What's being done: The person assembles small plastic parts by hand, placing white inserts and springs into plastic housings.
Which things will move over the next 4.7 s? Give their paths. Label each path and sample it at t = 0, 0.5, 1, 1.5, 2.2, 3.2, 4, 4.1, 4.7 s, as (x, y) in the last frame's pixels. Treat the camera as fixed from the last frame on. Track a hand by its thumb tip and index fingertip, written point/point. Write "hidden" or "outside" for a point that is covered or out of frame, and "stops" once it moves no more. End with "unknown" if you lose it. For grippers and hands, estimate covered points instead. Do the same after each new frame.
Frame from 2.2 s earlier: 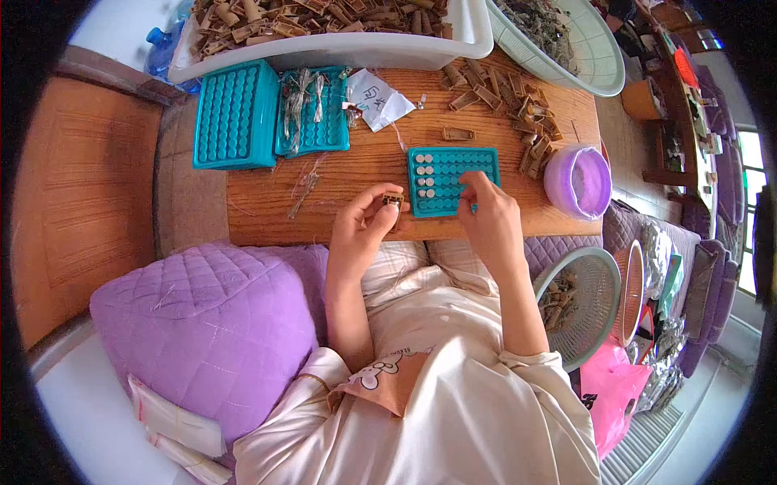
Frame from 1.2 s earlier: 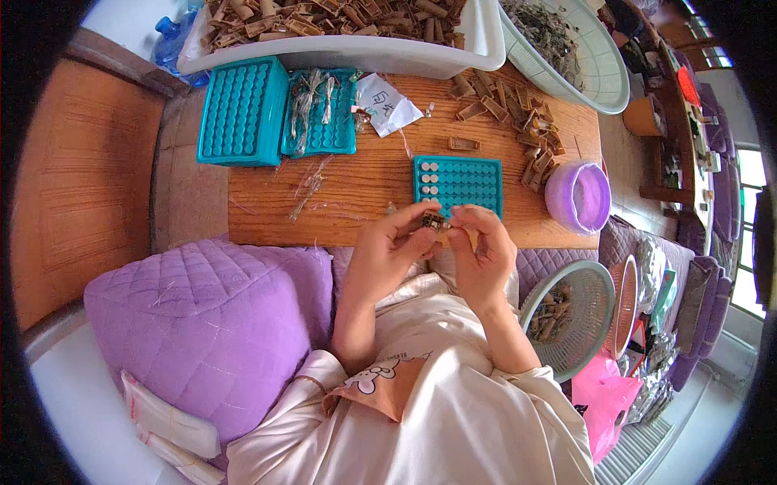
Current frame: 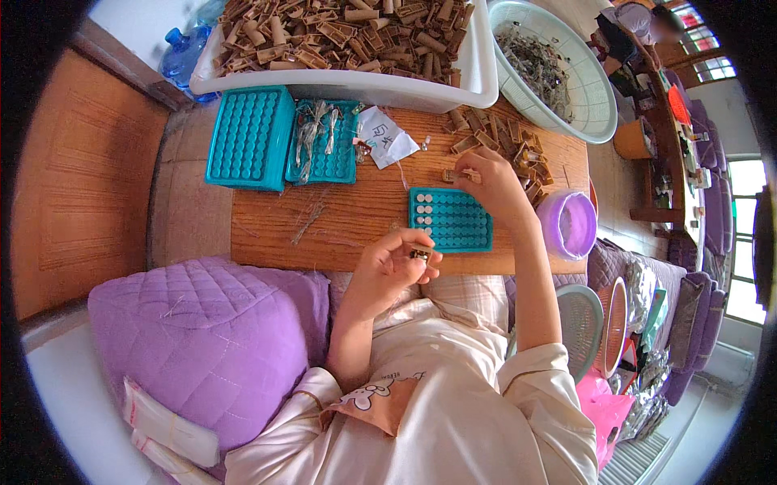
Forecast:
brown plastic housing half: (419, 253) (405, 239) (407, 237) (410, 241) (410, 253) (424, 246) (427, 247) (427, 246) (449, 269)
brown plastic housing cover: (459, 176) (455, 198) (449, 228) (429, 243) (421, 253) (434, 242) (436, 246) (436, 244) (458, 269)
left hand: (423, 262)/(428, 243) (395, 232)/(401, 209) (402, 242)/(398, 211) (417, 254)/(412, 224) (421, 264)/(428, 240) (412, 252)/(422, 224) (404, 238)/(432, 229) (406, 238)/(433, 229) (437, 254)/(457, 244)
right hand: (461, 181)/(463, 168) (465, 174)/(463, 161) (452, 249)/(448, 210) (436, 260)/(437, 239) (413, 273)/(414, 246) (568, 214)/(568, 209) (574, 219)/(568, 213) (573, 217)/(568, 211) (470, 246)/(472, 245)

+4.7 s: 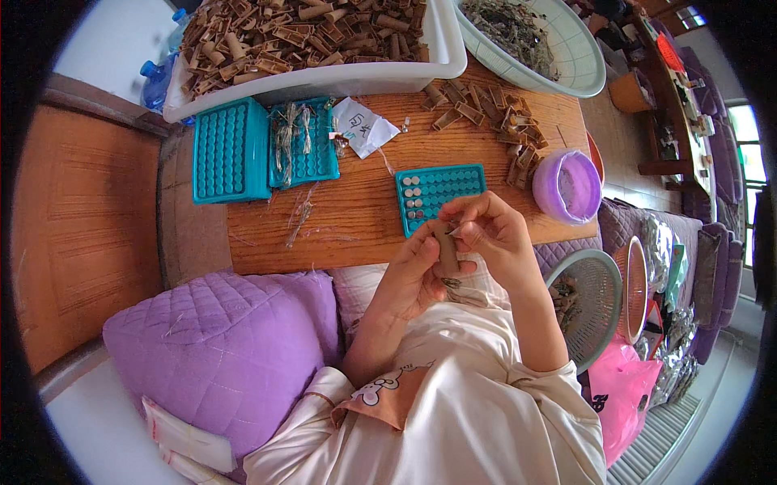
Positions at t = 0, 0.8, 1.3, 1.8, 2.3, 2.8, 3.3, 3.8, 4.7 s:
brown plastic housing half: (443, 251) (447, 254) (446, 246) (493, 263) hidden hidden hidden hidden (479, 147)
brown plastic housing cover: (449, 250) (453, 254) (452, 246) (498, 263) hidden hidden hidden hidden hidden
LED wire module: hidden hidden hidden hidden hidden hidden hidden (556, 82) (563, 103)
left hand: (427, 237)/(449, 224) (434, 241)/(457, 237) (431, 229)/(457, 219) (487, 253)/(500, 234) (421, 149)/(415, 131) (342, 36)/(312, 30) (347, 54)/(334, 40) (365, 55)/(362, 38) (490, 153)/(492, 125)
right hand: (461, 224)/(463, 223) (466, 234)/(467, 235) (459, 229)/(459, 227) (507, 244)/(501, 240) (576, 300)/(570, 295) (560, 64)/(559, 58) (541, 91)/(543, 84) (562, 78)/(560, 79) (571, 107)/(561, 98)

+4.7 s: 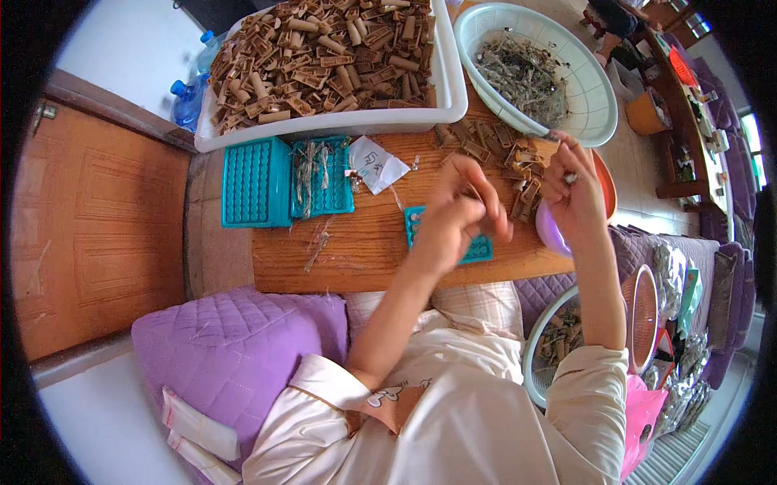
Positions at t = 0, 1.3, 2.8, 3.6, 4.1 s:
brown plastic housing half: (469, 194) (426, 282) (431, 268) (426, 255) (417, 244)
LED wire module: (559, 142) (457, 283) (437, 275) (431, 265) (424, 254)
left hand: (478, 200)/(481, 174) (460, 293)/(447, 274) (430, 294)/(423, 235) (428, 272)/(428, 229) (406, 244)/(414, 219)
right hand: (566, 146)/(556, 137) (471, 296)/(465, 270) (444, 285)/(453, 275) (445, 280)/(443, 267) (443, 268)/(449, 240)

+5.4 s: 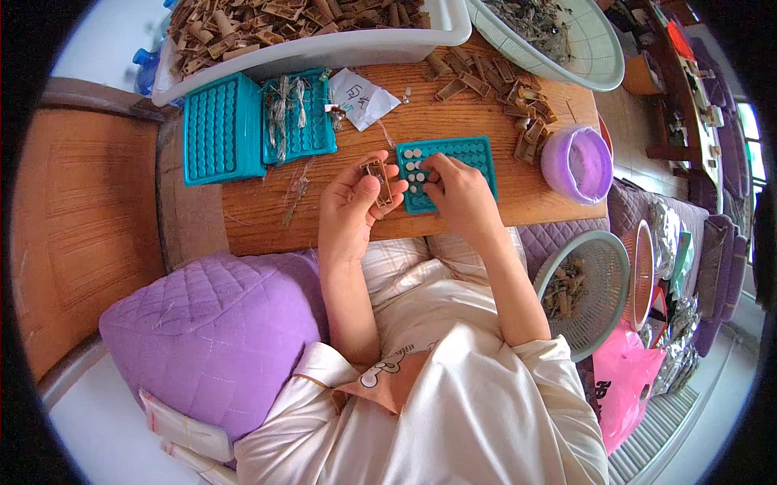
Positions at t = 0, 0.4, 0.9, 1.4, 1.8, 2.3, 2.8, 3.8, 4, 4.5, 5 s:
brown plastic housing half: (379, 183) (393, 190) (384, 190) (398, 193) (400, 196) (380, 191) (397, 194) (441, 219) (449, 238) (410, 195) (410, 186)
brown plastic housing cover: (450, 90) (450, 90) (450, 90) (450, 90) (450, 90) (450, 90) (450, 90) (450, 90) (450, 90) (455, 95) (449, 170)
LED wire module: (382, 194) (384, 197) (387, 201) (385, 201) (384, 201) (383, 201) (398, 205) hidden hidden (413, 209) (416, 197)
silver button cell: (424, 186) (397, 177) hidden hidden hidden hidden hidden hidden hidden hidden hidden
left hand: (372, 176)/(378, 155) (394, 183)/(399, 165) (383, 178)/(393, 165) (405, 190)/(410, 171) (406, 191)/(412, 171) (380, 179)/(392, 169) (397, 185)/(408, 172) (450, 239)/(451, 211) (460, 252)/(469, 225) (399, 187)/(414, 166) (404, 192)/(407, 157)
right hand: (428, 188)/(432, 167) (413, 188)/(412, 169) (429, 175)/(437, 155) (418, 193)/(418, 185) (419, 195)/(419, 180) (427, 188)/(439, 171) (471, 190)/(467, 178) (456, 225)/(457, 204) (468, 240)/(449, 192) (448, 103)/(457, 92) (449, 192)/(455, 165)

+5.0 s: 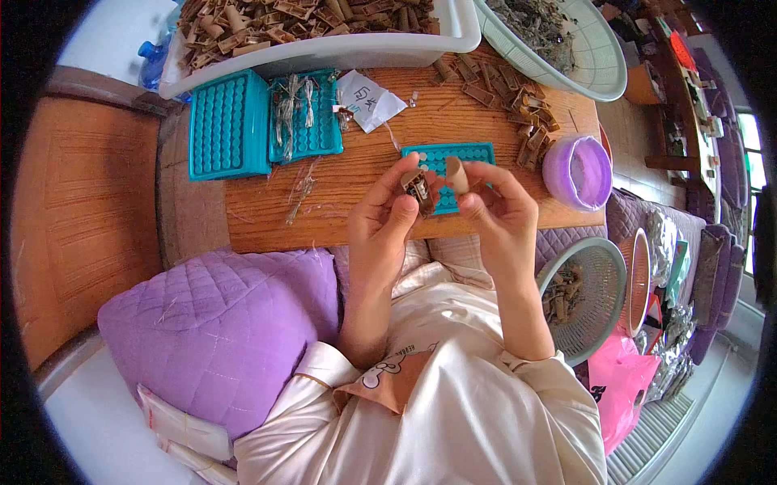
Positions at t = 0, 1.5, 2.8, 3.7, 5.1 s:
brown plastic housing half: (418, 189) (398, 194) (445, 204) (468, 223) (504, 235)
brown plastic housing cover: (456, 175) (410, 191) (453, 205) (476, 224) (513, 231)
LED wire module: (422, 200) (435, 219) (455, 252) (465, 265) hidden
left hand: (411, 195)/(414, 160) (364, 190)/(405, 163) (420, 192)/(447, 174) (449, 207)/(480, 190) (509, 246)/(498, 212)
right hand: (456, 197)/(462, 170) (589, 163)/(582, 156) (507, 160)/(506, 152) (487, 203)/(489, 198) (515, 232)/(529, 206)

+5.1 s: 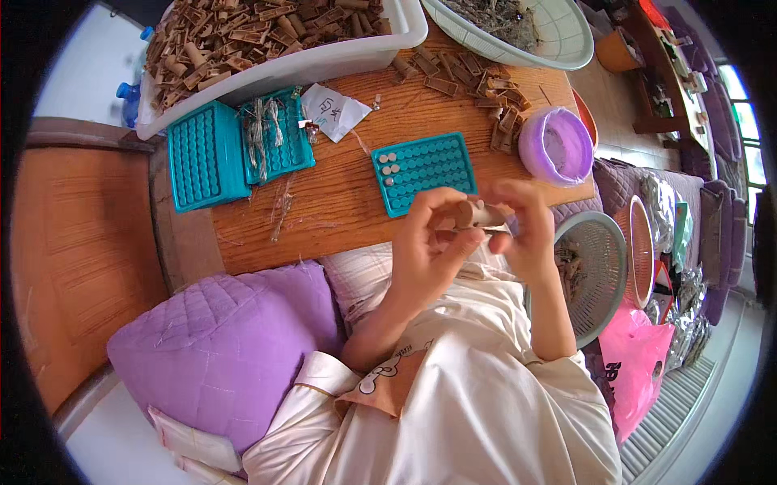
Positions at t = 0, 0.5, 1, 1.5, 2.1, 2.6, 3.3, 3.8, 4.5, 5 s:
brown plastic housing half: (478, 218) (481, 247) (568, 260) hidden hidden hidden hidden hidden hidden hidden
brown plastic housing cover: (481, 212) (484, 241) (569, 257) hidden hidden hidden hidden hidden hidden hidden
brown plastic housing half: hidden hidden hidden hidden outside (428, 159) (422, 215) (440, 240) (418, 232) (419, 207)
LED wire module: hidden hidden hidden hidden outside (569, 48) (522, 150) (532, 182) (454, 222) (469, 218)
left hand: (482, 228)/(469, 196) (500, 246)/(466, 243) (395, 113)/(375, 105) (338, 17)/(331, 8) outside (456, 150)/(449, 135) (462, 210)/(462, 185) (484, 242)/(483, 218) (446, 231)/(442, 211) (428, 224)/(436, 178)
right hand: (490, 213)/(500, 185) (489, 246)/(487, 220) (587, 257)/(577, 242) (516, 26)/(509, 12) outside (581, 52)/(562, 42) (535, 151)/(520, 142) (550, 173)/(541, 155) (463, 249)/(469, 219) (468, 232)/(483, 198)

